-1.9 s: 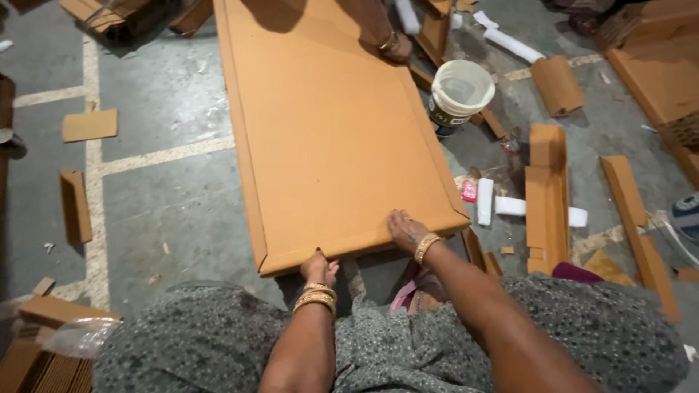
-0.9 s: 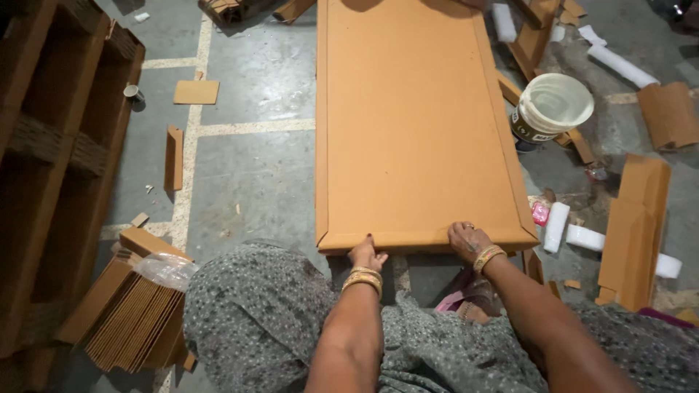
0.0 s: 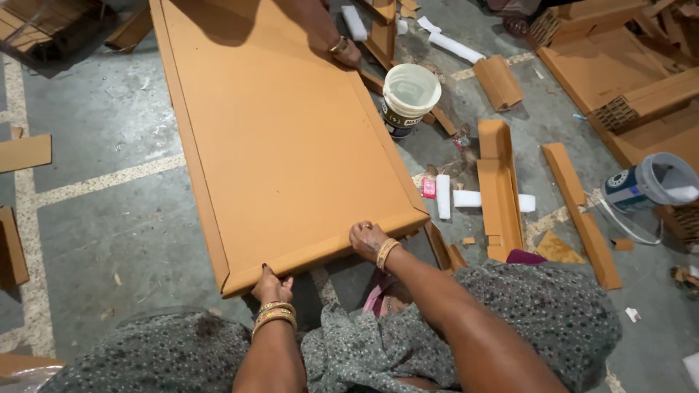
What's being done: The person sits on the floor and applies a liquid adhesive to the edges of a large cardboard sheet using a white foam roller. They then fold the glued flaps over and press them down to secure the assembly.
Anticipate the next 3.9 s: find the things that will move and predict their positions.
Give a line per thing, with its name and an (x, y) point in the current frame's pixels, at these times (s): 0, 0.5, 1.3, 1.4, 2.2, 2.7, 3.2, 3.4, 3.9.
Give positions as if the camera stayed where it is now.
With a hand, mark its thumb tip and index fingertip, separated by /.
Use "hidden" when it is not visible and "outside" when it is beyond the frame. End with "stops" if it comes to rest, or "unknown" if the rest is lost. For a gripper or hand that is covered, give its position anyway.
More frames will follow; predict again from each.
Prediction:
left hand: (265, 263)/(268, 271) (264, 262)/(263, 274) (274, 263)/(264, 288) (276, 262)/(258, 291) (262, 272)/(231, 290) (256, 275)/(224, 294) (257, 277)/(227, 295) (258, 278)/(226, 295) (262, 277)/(227, 307)
right hand: (359, 241)/(358, 229) (360, 238)/(356, 230) (367, 232)/(360, 220) (369, 232)/(362, 219) (368, 230)/(364, 219) (364, 232)/(355, 219) (366, 234)/(357, 220) (367, 234)/(358, 220) (371, 238)/(360, 224)

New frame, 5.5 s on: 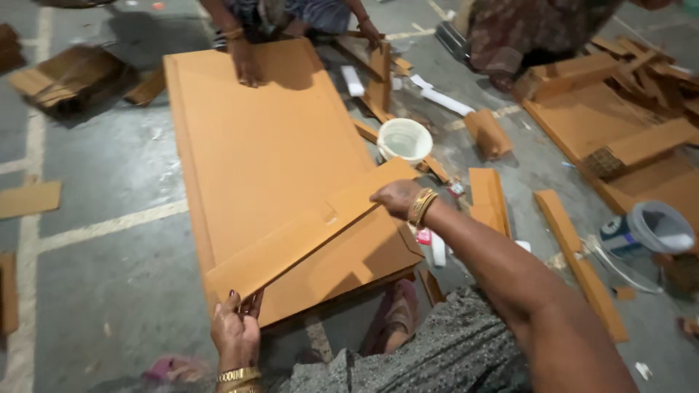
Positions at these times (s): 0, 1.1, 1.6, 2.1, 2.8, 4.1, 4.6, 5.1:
notched cardboard angle strip: (317, 231) hidden hidden hidden (335, 249) (330, 252) (325, 244) (319, 251)
stack of cardboard angle strips: (488, 205) (494, 223) (505, 227) (554, 255) (546, 236) stops
long white foam strip: (476, 247) (476, 247) (476, 247) (476, 247) (511, 249) (418, 146) (459, 152) (457, 159)
right hand: (380, 200)/(382, 202) (491, 267)/(516, 264) (515, 278)/(520, 277) (541, 287)/(552, 291) (500, 232)/(516, 236) (410, 153)/(418, 145) (460, 144)/(459, 148) (464, 153)/(462, 155)

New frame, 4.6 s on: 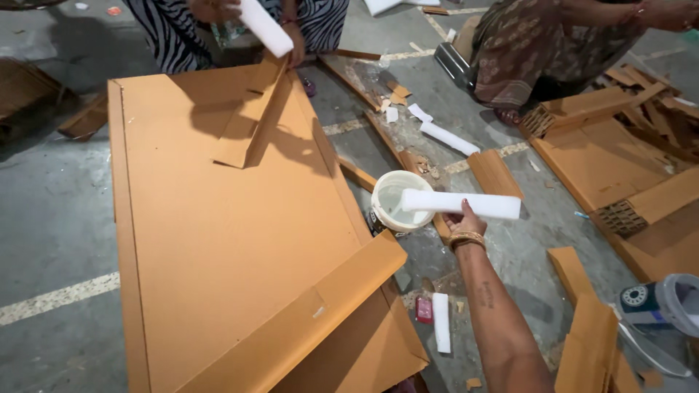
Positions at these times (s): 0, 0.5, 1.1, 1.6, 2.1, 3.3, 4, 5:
notched cardboard angle strip: (304, 319) (296, 327) (295, 321) (297, 318) (294, 325) (301, 323) (294, 329) (297, 323)
long white foam strip: (461, 203) (456, 210) (423, 220) (409, 220) (426, 227) (380, 242) (366, 225) (376, 255)
left hand: (217, 376)/(217, 359) (199, 391)/(200, 374) outside/(194, 384) outside/(196, 386) outside/(190, 390) outside/(198, 383) outside/(199, 382) outside/(208, 384)
right hand: (465, 199)/(463, 201) (469, 209)/(465, 210) (432, 224)/(435, 217) (401, 246)/(403, 237) (418, 251)/(420, 242) (380, 269)/(379, 261) (369, 260)/(365, 238) (380, 271)/(380, 259)

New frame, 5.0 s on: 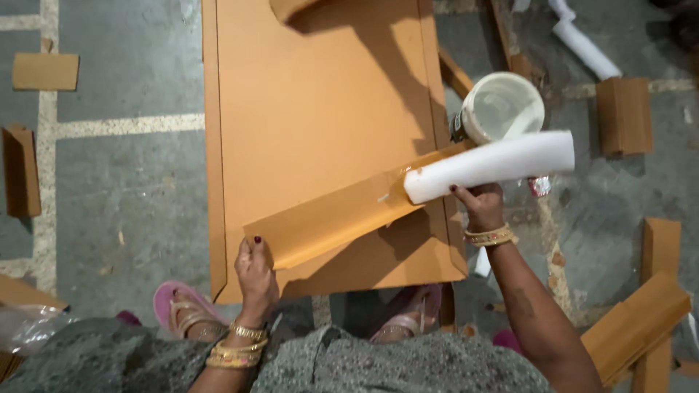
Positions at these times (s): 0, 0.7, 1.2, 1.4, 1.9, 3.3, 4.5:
notched cardboard angle strip: (355, 210) (363, 208) (360, 207) (359, 209) (352, 213) (346, 220) (334, 259)
long white foam strip: (489, 164) (481, 186) (524, 128) (529, 124) (490, 146) (515, 172) (456, 218)
left hand: (259, 238)/(267, 233) (257, 241)/(266, 246) (251, 242)/(257, 246) (254, 243)/(259, 241) (253, 243)/(261, 232) (237, 252)/(246, 242) (256, 275)/(266, 257)
right hand: (454, 187)/(458, 176) (454, 183)/(464, 170) (484, 148)/(501, 140) (483, 143)/(502, 133) (441, 167)/(449, 161) (471, 182)/(481, 166) (408, 238)/(411, 220)

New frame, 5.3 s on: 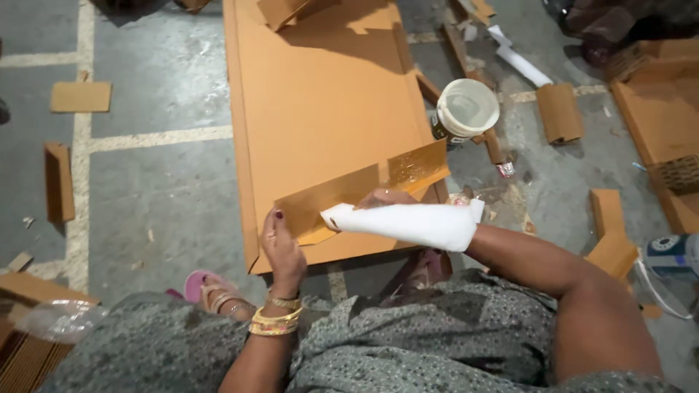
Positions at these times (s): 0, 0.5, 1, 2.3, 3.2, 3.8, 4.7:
long white foam strip: (404, 223) (455, 207) (519, 149) (406, 134) (443, 109) (496, 130) (497, 157)
left hand: (279, 213)/(289, 201) (275, 208)/(281, 200) (266, 198)/(274, 199) (271, 198)/(279, 198) (268, 195)/(273, 190) (262, 200)/(269, 197) (264, 200)/(272, 197)
right hand: (369, 240)/(362, 225) (425, 214)/(421, 200) (483, 170)/(485, 161) (394, 173)/(397, 163) (458, 146)/(466, 131) (467, 133)/(471, 121) (462, 170)/(467, 157)

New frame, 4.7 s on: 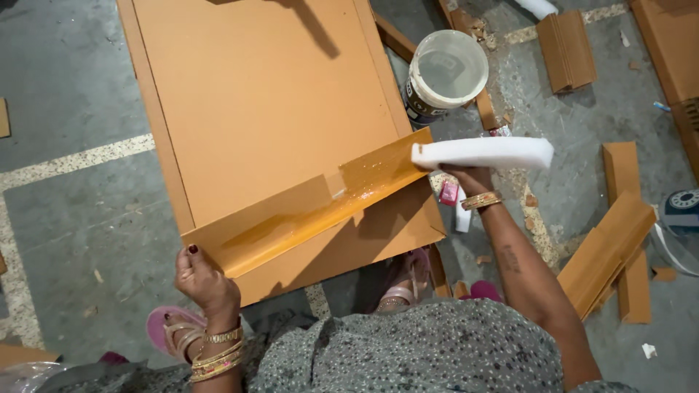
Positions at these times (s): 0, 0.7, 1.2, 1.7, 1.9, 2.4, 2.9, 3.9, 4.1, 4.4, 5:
notched cardboard angle strip: (317, 207) (320, 205) (313, 200) (302, 208) (298, 211) (282, 230) (268, 237) (313, 238) (329, 238) (336, 236) (342, 226)
long white foam strip: (482, 153) (499, 130) (474, 106) (422, 151) (415, 172) (395, 195) (370, 242) (319, 317) (312, 297) (304, 286) (313, 275)
left hand: (192, 247)/(203, 241) (201, 249)/(210, 242) (202, 251)/(210, 242) (204, 252)/(213, 246) (205, 253)/(214, 254) (205, 269)/(224, 239) (182, 282)/(221, 237) (176, 279)/(241, 238) (185, 276)/(247, 241) (201, 270)/(249, 238) (248, 265)/(252, 239)
right hand: (442, 169)/(448, 152) (450, 143)/(468, 139) (426, 128)/(439, 117) (379, 169)/(383, 157) (371, 187)/(374, 175) (348, 217)/(351, 205) (316, 269)/(304, 258) (271, 291)/(255, 277) (268, 282)/(248, 264) (269, 277)/(246, 256) (285, 264)/(267, 246)

